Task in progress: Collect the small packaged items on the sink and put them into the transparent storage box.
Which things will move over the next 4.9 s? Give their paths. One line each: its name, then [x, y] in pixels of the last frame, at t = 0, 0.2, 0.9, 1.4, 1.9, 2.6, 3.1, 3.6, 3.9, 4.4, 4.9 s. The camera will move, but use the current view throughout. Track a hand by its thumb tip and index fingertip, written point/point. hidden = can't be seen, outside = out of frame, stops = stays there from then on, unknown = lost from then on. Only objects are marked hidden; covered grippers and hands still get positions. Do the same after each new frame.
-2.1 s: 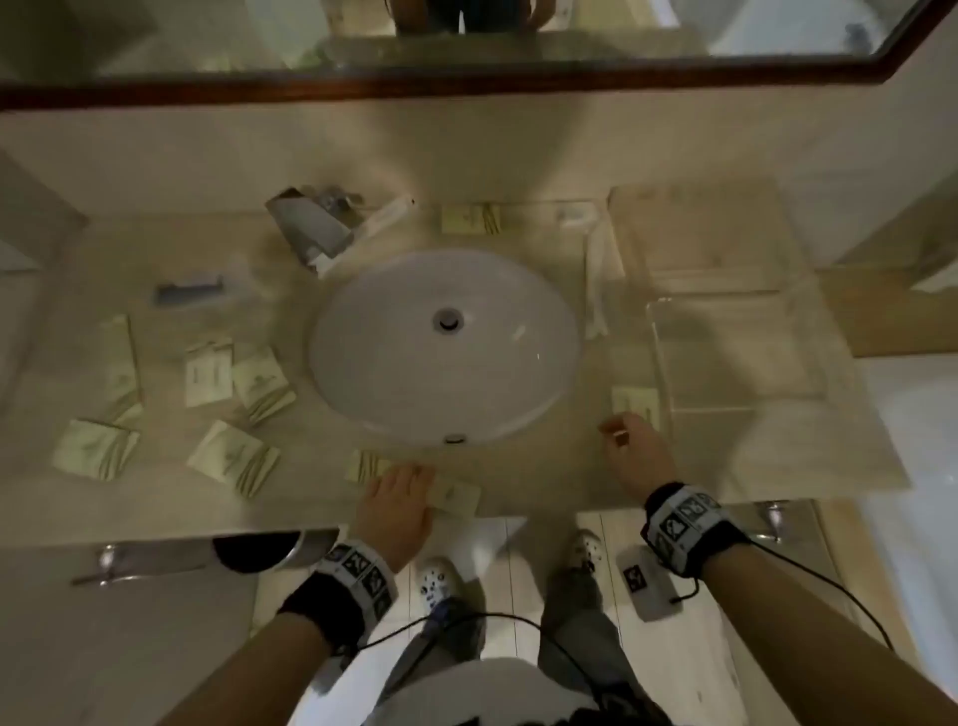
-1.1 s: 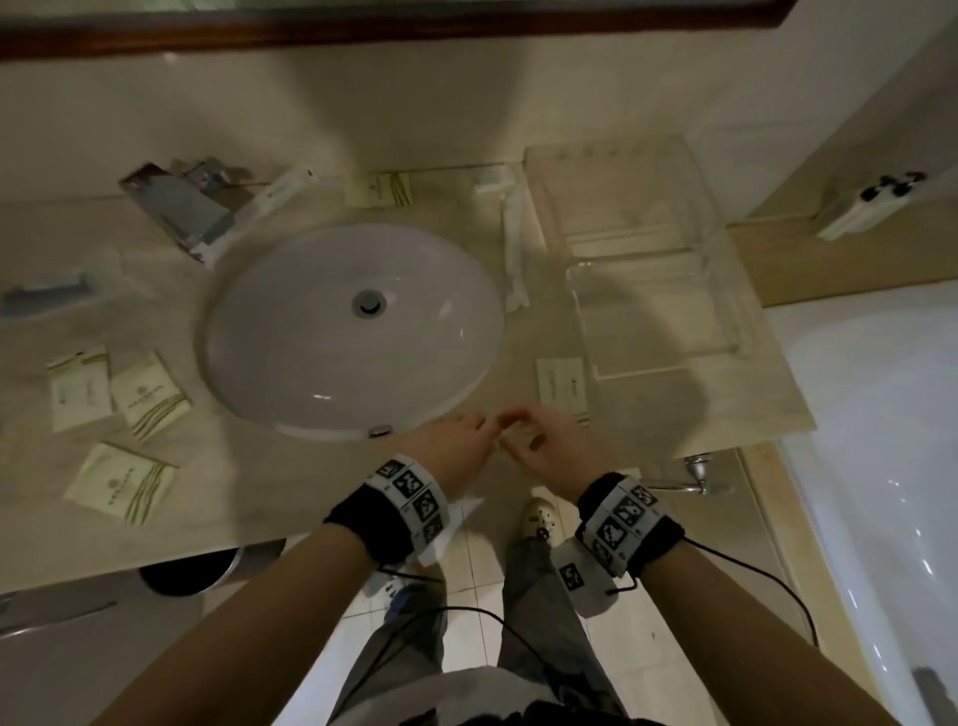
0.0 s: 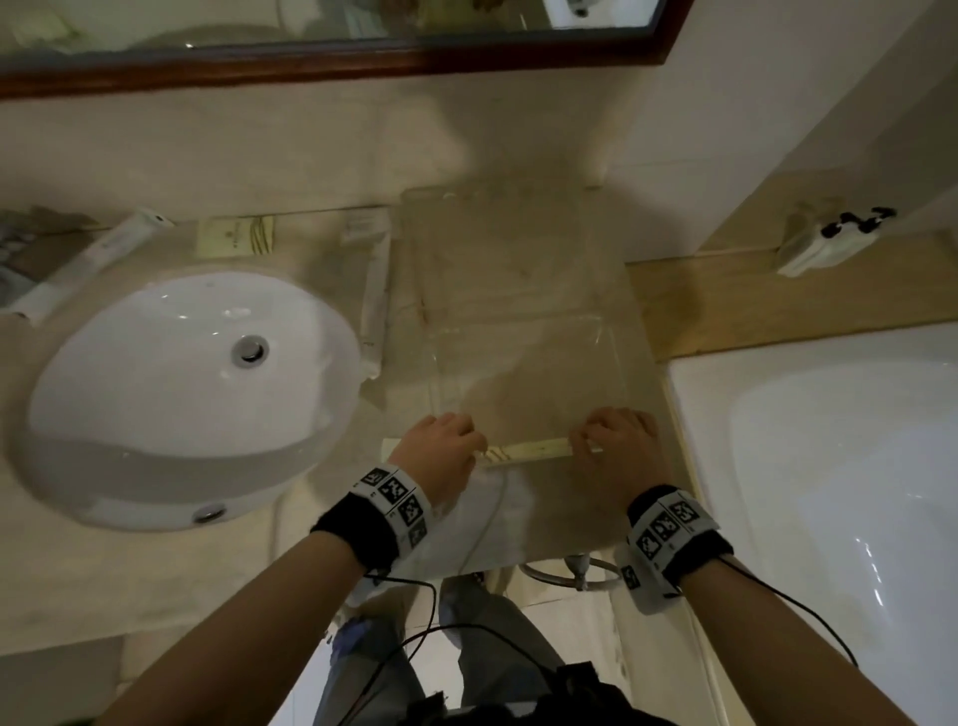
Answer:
long yellow packet: [539, 451] [542, 442] [548, 430] [546, 449] stops
small yellow sachet: [394, 451] [394, 451] [390, 438] [548, 389] [583, 383] [576, 373] stops
long white toiletry packet: [376, 304] [376, 304] [376, 304] [376, 304] [376, 304] [369, 293] [541, 414] [544, 434] [527, 434] [582, 419] [582, 419]
left hand: [472, 452]/[486, 446] [422, 444]/[434, 409] [389, 425]/[374, 425] [544, 374]/[545, 346] [549, 359]/[544, 346] [382, 346]/[359, 342] [505, 416]/[501, 401] [525, 441]/[527, 433] [496, 424]/[506, 399] [374, 423]/[386, 403] outside
right hand: [576, 438]/[582, 457] [558, 422]/[561, 438] [533, 433]/[529, 416] [549, 454]/[544, 455] [576, 426]/[572, 432] [576, 414]/[572, 413] [593, 425]/[587, 420] [590, 436]/[580, 423] [577, 425]/[574, 415] [436, 400]/[429, 398] [36, 506]/[33, 503]

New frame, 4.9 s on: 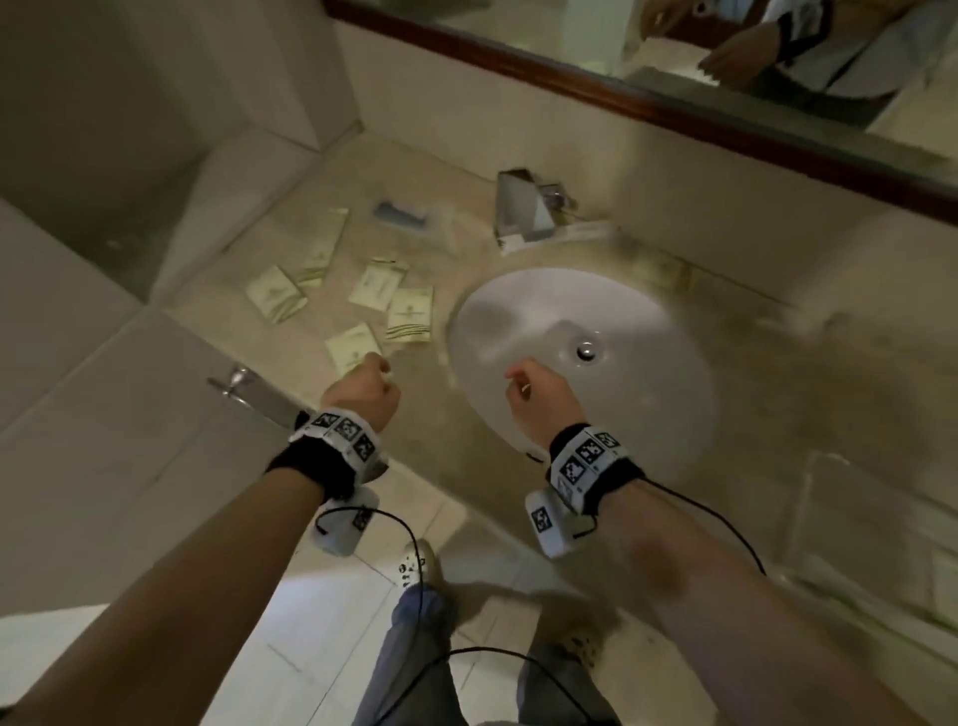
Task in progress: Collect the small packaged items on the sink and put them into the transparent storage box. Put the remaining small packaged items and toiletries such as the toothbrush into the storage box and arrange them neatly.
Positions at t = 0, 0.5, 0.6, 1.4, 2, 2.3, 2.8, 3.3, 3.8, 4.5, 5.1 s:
small yellow sachet: [277, 293] [251, 280] [257, 280] [326, 264] [372, 285] [394, 294] [573, 370] [871, 525] [867, 537] [855, 537] [841, 527]
small yellow sachet: [355, 350] [355, 364] [356, 364] [414, 320] [447, 308] [459, 317] [617, 385] [928, 546] [877, 536] [881, 550] [878, 545]
small yellow sachet: [377, 283] [377, 283] [377, 283] [377, 283] [384, 274] [402, 292] [579, 360] [857, 506] hidden hidden hidden
small yellow sachet: [410, 313] [410, 313] [410, 313] [415, 302] [439, 318] [451, 330] [605, 394] [924, 572] hidden hidden hidden
left hand: [395, 379]/[384, 369] [268, 320]/[255, 304] [266, 313]/[254, 294] [337, 264]/[344, 247] [377, 287]/[377, 259] [404, 290]/[411, 275] [578, 368]/[600, 342] [866, 509]/[853, 474] [867, 514]/[861, 464] [831, 525]/[873, 494] [827, 556]/[856, 522]
right hand: [514, 385]/[504, 380] [332, 357]/[372, 341] [333, 358]/[364, 352] [406, 311]/[432, 307] [432, 297]/[454, 296] [444, 304]/[456, 303] [609, 352]/[611, 354] [944, 529]/[949, 528] [913, 551]/[939, 542] [928, 546]/[951, 543] [884, 536]/[915, 543]

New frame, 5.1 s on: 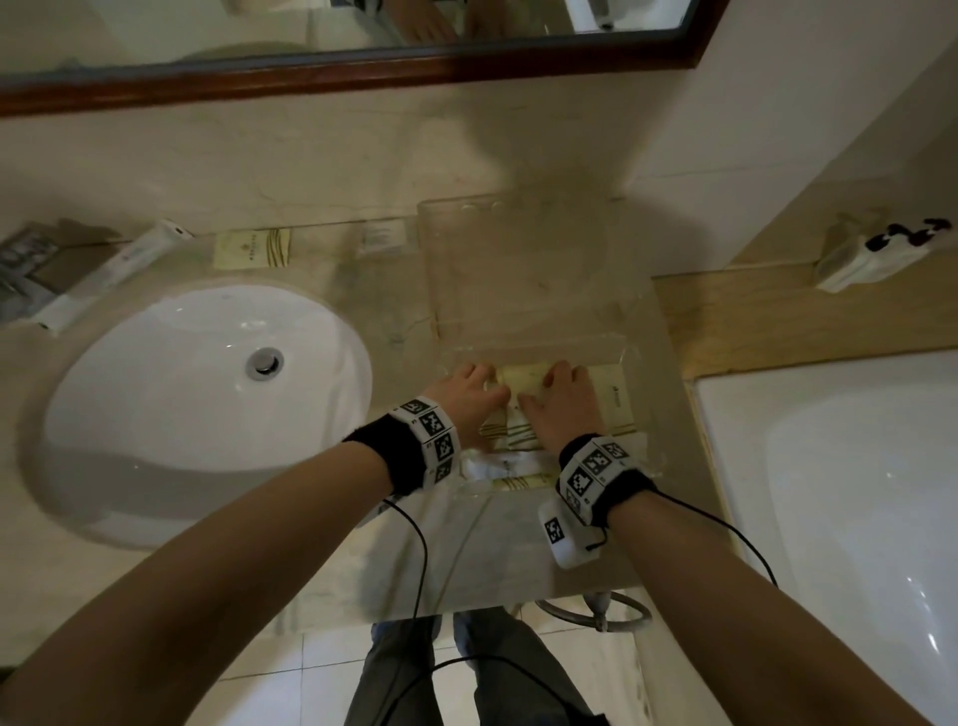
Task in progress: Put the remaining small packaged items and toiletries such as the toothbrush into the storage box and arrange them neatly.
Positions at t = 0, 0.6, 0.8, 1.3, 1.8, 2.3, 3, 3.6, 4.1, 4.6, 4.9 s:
small yellow sachet: [486, 412] [481, 400] [479, 396] [474, 386] [474, 386] [474, 386] [474, 386] [474, 386] [464, 393] [460, 399] [465, 392]
small yellow sachet: [251, 249] [251, 249] [251, 249] [265, 262] [400, 287] [593, 400] [587, 398] [575, 396] [587, 394] [588, 394] [599, 390]
left hand: [489, 443]/[502, 395] [339, 308]/[327, 306] [263, 292]/[245, 271] [256, 275]/[255, 241] [399, 302]/[398, 286] [541, 403]/[530, 380] [565, 458]/[563, 414] [544, 429]/[537, 387] [530, 418]/[523, 376] [514, 413]/[507, 373] [521, 421]/[511, 380]
right hand: [522, 394]/[551, 381] [403, 310]/[405, 307] [367, 276]/[370, 275] [357, 283]/[359, 286] [409, 312]/[411, 313] [611, 395]/[633, 375] [588, 407]/[603, 378] [576, 408]/[592, 378] [584, 408]/[591, 371] [578, 406]/[578, 381] [553, 405]/[555, 389]

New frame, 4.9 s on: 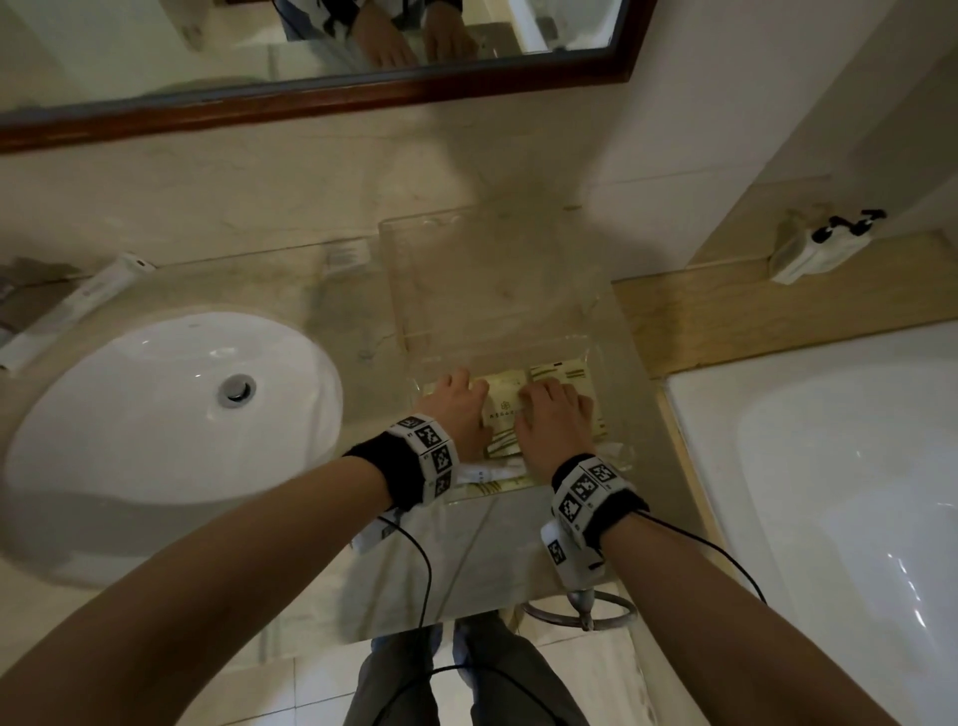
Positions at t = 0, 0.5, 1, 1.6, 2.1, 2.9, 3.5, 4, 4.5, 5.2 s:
small yellow sachet: [434, 401] [455, 427] [451, 419] stops
small clear packet of cotton swabs: [346, 256] [346, 256] [346, 256] [360, 253] [472, 307] [553, 404] [567, 401] stops
left hand: [492, 426]/[480, 387] [460, 395]/[450, 369] [344, 311]/[331, 284] [343, 254]/[340, 244] [473, 336]/[461, 336] [527, 416]/[530, 388] [412, 376]/[417, 361] outside outside outside
right hand: [522, 407]/[523, 392] [494, 378]/[489, 361] [422, 314]/[412, 304] [449, 314]/[437, 307] [471, 312]/[469, 323] [562, 407]/[569, 388] [415, 349]/[409, 346] [50, 337]/[79, 367] outside outside

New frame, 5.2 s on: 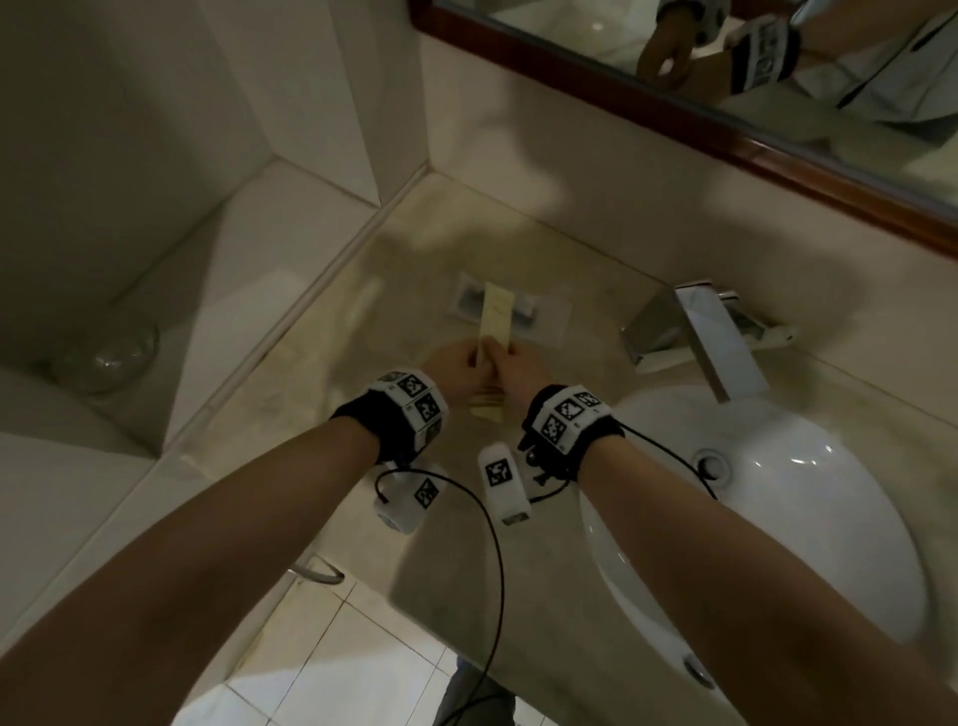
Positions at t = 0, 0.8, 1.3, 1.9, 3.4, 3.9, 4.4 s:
long yellow packet: [494, 344] [622, 418] [765, 497] [875, 590] outside outside outside
dark razor in translucent wrapper: [509, 307] [561, 391] [713, 493] [810, 561] outside outside outside
white toothbrush packet: [716, 346] [716, 346] [728, 347] [749, 400] outside outside outside
left hand: [498, 349]/[495, 366] [578, 378]/[558, 373] [665, 376]/[651, 360] [739, 441]/[712, 434] outside outside outside
right hand: [486, 335]/[482, 353] [598, 408]/[590, 401] [723, 472]/[710, 473] [821, 550]/[810, 553] outside outside outside

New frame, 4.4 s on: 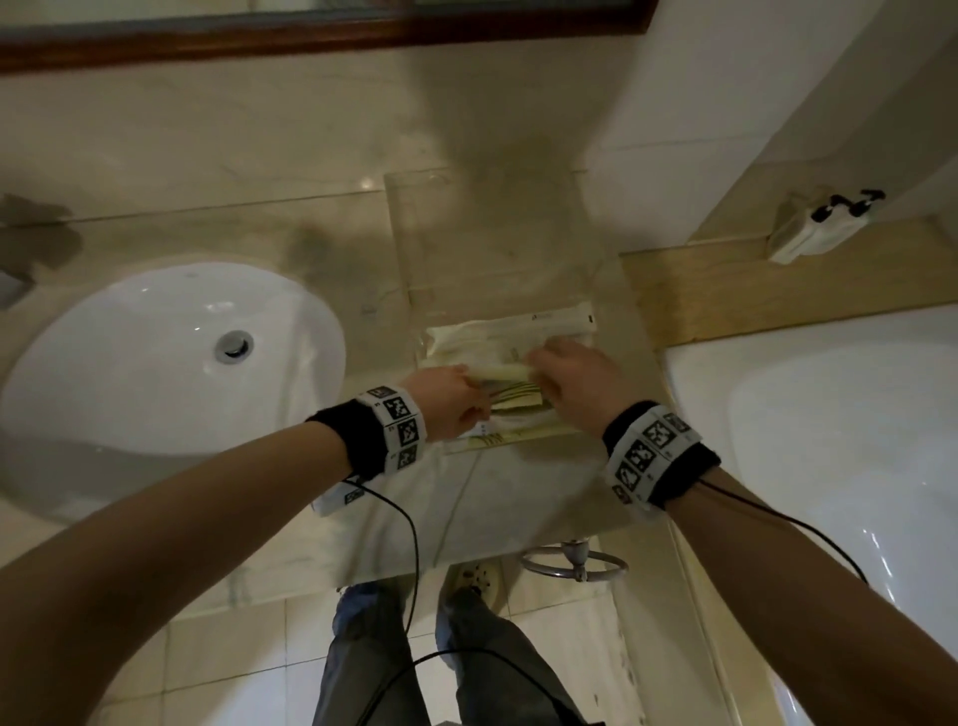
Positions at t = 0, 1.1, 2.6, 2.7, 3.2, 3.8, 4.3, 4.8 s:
long yellow packet: [506, 374] [521, 418] [534, 418] [530, 416] [525, 417] [520, 426] [529, 423] [528, 423]
left hand: [481, 409]/[488, 414] [449, 362]/[453, 354] [486, 414]/[476, 408] [483, 415]/[472, 409] [479, 414]/[471, 411] [491, 452]/[479, 414] [495, 439]/[479, 416] [495, 441]/[476, 421]
right hand: [536, 372]/[527, 360] [624, 389]/[619, 377] [578, 403]/[575, 405] [574, 403]/[571, 405] [571, 401]/[562, 402] [557, 432]/[549, 417] [576, 424]/[576, 415] [572, 427]/[572, 413]

